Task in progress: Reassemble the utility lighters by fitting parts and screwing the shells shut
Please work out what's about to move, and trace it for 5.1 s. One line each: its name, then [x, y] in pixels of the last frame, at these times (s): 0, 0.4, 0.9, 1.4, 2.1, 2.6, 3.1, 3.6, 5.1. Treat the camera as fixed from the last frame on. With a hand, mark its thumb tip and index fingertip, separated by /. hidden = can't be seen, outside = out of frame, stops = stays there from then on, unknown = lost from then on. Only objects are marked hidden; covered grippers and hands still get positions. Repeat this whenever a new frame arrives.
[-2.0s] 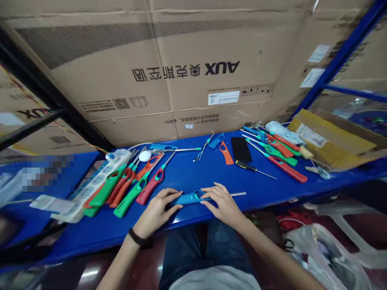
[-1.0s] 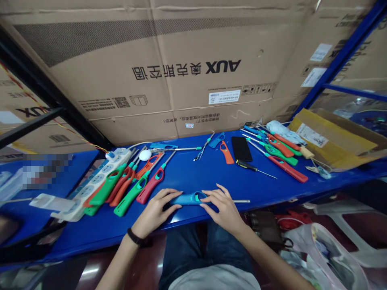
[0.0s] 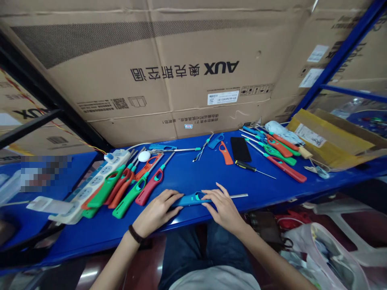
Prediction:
blue utility lighter: [195, 199] [196, 197] [197, 195] [209, 197] [211, 192] [210, 194] [209, 194] [193, 188] [197, 177]
left hand: [182, 207]/[186, 197] [181, 206]/[187, 193] [184, 203]/[187, 195] [201, 209]/[202, 204] [212, 211]/[209, 218] [206, 213]/[204, 218] [209, 212]/[211, 219] [177, 186]/[177, 200] [190, 168]/[188, 171]
right hand: [204, 203]/[201, 201] [204, 202]/[199, 196] [203, 197]/[198, 193] [209, 182]/[208, 192] [226, 159]/[220, 154] [215, 170]/[209, 171] [210, 172]/[203, 174] [253, 169]/[256, 162] [239, 166]/[238, 163]

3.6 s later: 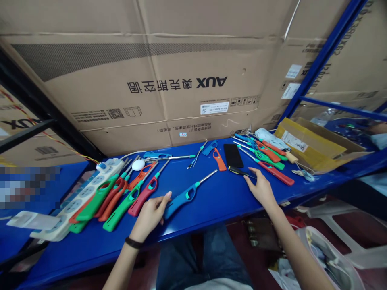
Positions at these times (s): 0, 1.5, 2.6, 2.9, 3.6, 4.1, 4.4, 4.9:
blue utility lighter: [188, 195] [192, 184] [191, 185] [190, 184] [190, 181] [190, 183] [183, 199] [181, 203]
black and yellow screwdriver: [244, 173] [240, 173] [239, 174] [238, 173] [240, 171] [209, 177] [184, 188] [173, 194]
left hand: [172, 194]/[172, 208] [185, 175]/[183, 178] [172, 198]/[170, 200] [173, 203]/[173, 203] [184, 209]/[184, 205] [184, 209]/[183, 210] [180, 216]/[176, 209] [179, 216]/[175, 207]
right hand: [246, 174]/[248, 168] [232, 172]/[232, 169] [232, 172]/[233, 170] [232, 172]/[233, 170] [233, 171]/[234, 167] [208, 176]/[208, 170] [187, 188]/[189, 179] [178, 194]/[180, 184]

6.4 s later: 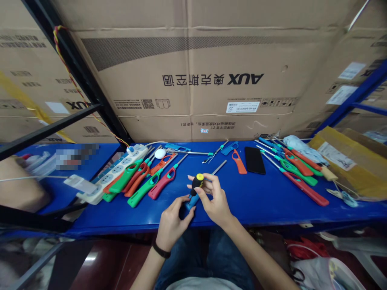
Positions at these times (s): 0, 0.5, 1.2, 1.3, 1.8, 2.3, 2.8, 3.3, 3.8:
blue utility lighter: [196, 197] [195, 198] [204, 186] stops
black and yellow screwdriver: [196, 186] [194, 188] [187, 185] [185, 188] [188, 186] [185, 190] [187, 188] [184, 190] [187, 188]
right hand: [196, 190]/[199, 178] [192, 193]/[194, 176] [181, 182]/[179, 181] [187, 177]/[176, 181] [181, 184]/[180, 179] [187, 181]/[178, 187] [184, 187]/[185, 180] [187, 181]/[179, 184] [186, 183]/[185, 183]

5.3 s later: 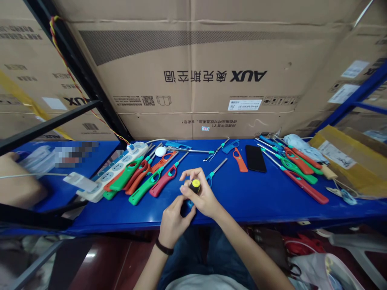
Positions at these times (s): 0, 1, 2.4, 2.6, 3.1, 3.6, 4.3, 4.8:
blue utility lighter: [207, 181] [207, 182] [194, 203] [194, 206] [194, 201] [194, 201] [192, 202] [195, 198]
black and yellow screwdriver: [194, 188] [192, 189] [189, 192] [186, 193] [193, 186] [192, 191] [196, 189] [190, 192]
right hand: [186, 188]/[187, 181] [197, 179]/[183, 186] [181, 201]/[191, 189] [170, 211]/[183, 185] [188, 181]/[184, 188] [186, 191]/[198, 185] [183, 184]/[189, 190] [192, 184]/[184, 188]

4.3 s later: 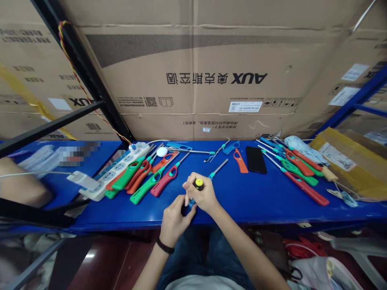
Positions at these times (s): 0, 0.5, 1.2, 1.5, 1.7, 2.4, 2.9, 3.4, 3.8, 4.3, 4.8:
blue utility lighter: [193, 202] [196, 198] [195, 203] [195, 200] [197, 197] [197, 195] [196, 185] [187, 178] [187, 182] stops
black and yellow screwdriver: [197, 188] [192, 191] [197, 190] [194, 186] [193, 188] [192, 181] [262, 191] [257, 186] [258, 185] [273, 183] [276, 181]
long orange lighter shell half: [164, 163] [164, 163] [164, 163] [164, 163] [164, 163] [164, 163] [164, 163] [164, 163] [164, 161] [188, 172] [224, 198]
left hand: [194, 204]/[192, 201] [194, 205]/[192, 200] [194, 204]/[192, 199] [194, 205]/[192, 200] [194, 204]/[192, 200] [194, 204]/[193, 200] [186, 203]/[184, 191] [171, 180]/[167, 174] [165, 163]/[160, 164] [187, 173]/[182, 180] [221, 200]/[217, 191]
right hand: [184, 183]/[190, 190] [193, 183]/[186, 187] [186, 189]/[199, 181] [203, 172]/[182, 184] [198, 176]/[187, 187] [191, 187]/[196, 180] [257, 193]/[258, 188] [257, 189]/[255, 183] [260, 187]/[258, 183] [275, 187]/[274, 180] [238, 168]/[239, 162]

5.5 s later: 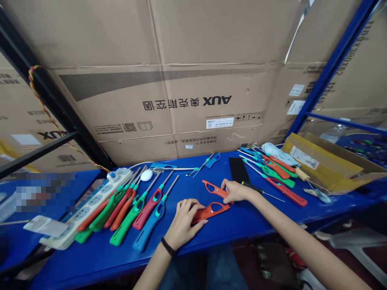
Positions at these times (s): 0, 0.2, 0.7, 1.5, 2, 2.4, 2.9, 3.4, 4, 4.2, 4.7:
long orange lighter shell half: [210, 212] [211, 212] [211, 212] [202, 206] stops
short orange lighter shell cover: [216, 190] [214, 190] [213, 188] [208, 186] [212, 186] [204, 192] stops
metal lighter nozzle with wires: [203, 164] [203, 164] [203, 164] [203, 164] [204, 164] [200, 174] [191, 188] [206, 201] [210, 205] [210, 207] [210, 211]
left hand: [205, 221]/[206, 209] [205, 220]/[205, 207] [203, 218]/[203, 206] [196, 175]/[191, 174] [196, 167]/[197, 171] [193, 176]/[194, 179] [170, 203]/[172, 192] [178, 214]/[180, 203] [179, 214]/[183, 213] [182, 215]/[184, 215] [189, 227]/[189, 234]
right hand: [226, 202]/[222, 191] [224, 197]/[221, 190] [219, 187]/[216, 182] [218, 179]/[216, 181] [220, 173]/[215, 176] [203, 176]/[199, 165] [200, 191]/[193, 188] [206, 202]/[202, 202] [210, 202]/[210, 211] [209, 205]/[211, 215] [211, 209]/[212, 220]

